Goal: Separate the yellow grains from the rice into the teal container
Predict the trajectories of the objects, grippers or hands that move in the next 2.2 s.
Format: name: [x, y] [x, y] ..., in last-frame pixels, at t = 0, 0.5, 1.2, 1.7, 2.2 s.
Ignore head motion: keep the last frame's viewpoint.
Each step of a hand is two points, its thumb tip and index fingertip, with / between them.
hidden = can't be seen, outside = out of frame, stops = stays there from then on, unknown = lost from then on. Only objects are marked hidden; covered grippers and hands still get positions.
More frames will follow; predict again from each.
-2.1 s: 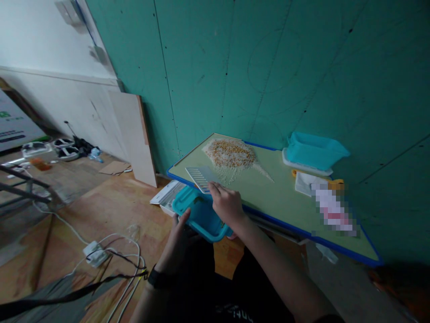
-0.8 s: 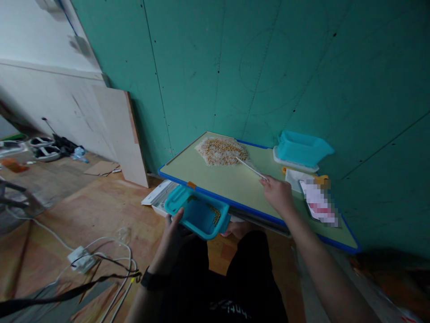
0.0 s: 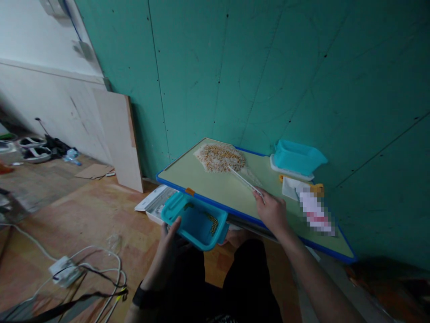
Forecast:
white slotted plastic scraper: [246, 182] [260, 183] [260, 179] [257, 164] [224, 157]
right hand: [256, 192]/[251, 189] [269, 191]/[264, 191] [270, 185]/[265, 184] [262, 169]/[265, 170] [230, 160]/[232, 159]

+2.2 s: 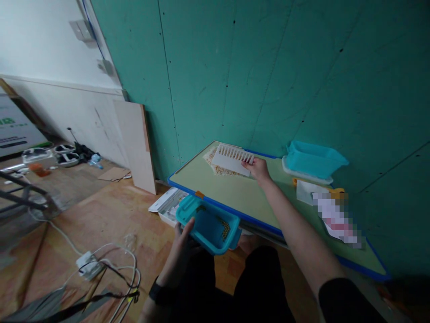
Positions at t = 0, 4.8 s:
white slotted plastic scraper: [233, 160] [241, 165]
right hand: [240, 163]/[242, 161] [247, 168]/[251, 167]

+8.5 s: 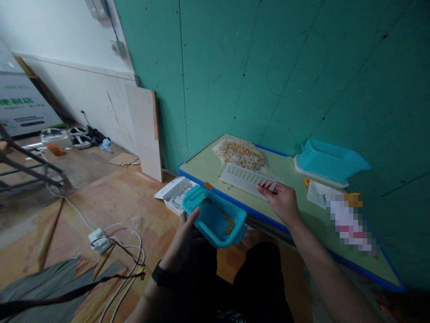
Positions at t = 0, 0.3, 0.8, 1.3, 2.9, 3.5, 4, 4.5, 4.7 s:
teal container with side latches: [215, 216] [215, 216] [211, 213] [210, 213] stops
white slotted plastic scraper: [247, 181] [245, 185] [239, 187] [237, 176] [207, 170] [225, 175] [237, 179] [255, 180] [261, 179]
right hand: [254, 185]/[257, 187] [252, 189]/[254, 190] [249, 192]/[247, 193] [245, 182]/[245, 185] [205, 183]/[203, 174] [229, 188]/[222, 178] [251, 194]/[238, 182] [273, 196]/[260, 184] [278, 192]/[268, 183]

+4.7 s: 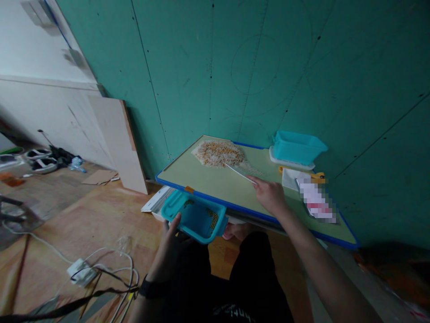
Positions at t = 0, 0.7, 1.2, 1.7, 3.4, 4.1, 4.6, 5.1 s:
white slotted plastic scraper: [241, 174] [257, 168] [275, 165] [264, 160] [216, 153] [213, 154] [211, 155] [209, 155]
right hand: [256, 184]/[247, 177] [265, 176]/[262, 172] [278, 172]/[278, 176] [265, 170]/[263, 171] [221, 157]/[223, 155] [218, 158]/[220, 156] [215, 158]/[218, 157] [213, 159]/[216, 157]

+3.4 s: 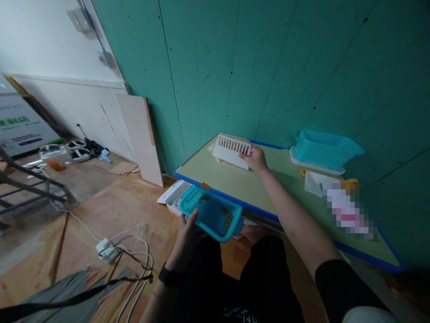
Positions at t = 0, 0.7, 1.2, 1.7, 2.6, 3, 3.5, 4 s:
white slotted plastic scraper: [232, 151] [229, 152] [227, 153] [225, 152] [221, 154] [221, 155] [219, 157] [220, 161]
right hand: [237, 155]/[239, 154] [234, 156]/[236, 154] [232, 156]/[235, 155] [229, 157]/[232, 155] [224, 158]/[230, 156] [223, 158]/[229, 157] [223, 159]/[228, 158] [223, 164]/[229, 163]

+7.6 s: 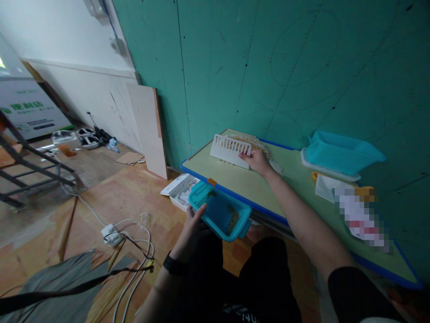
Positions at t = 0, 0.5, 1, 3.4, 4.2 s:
white slotted plastic scraper: hidden [228, 153] [226, 154] [232, 172] [253, 192]

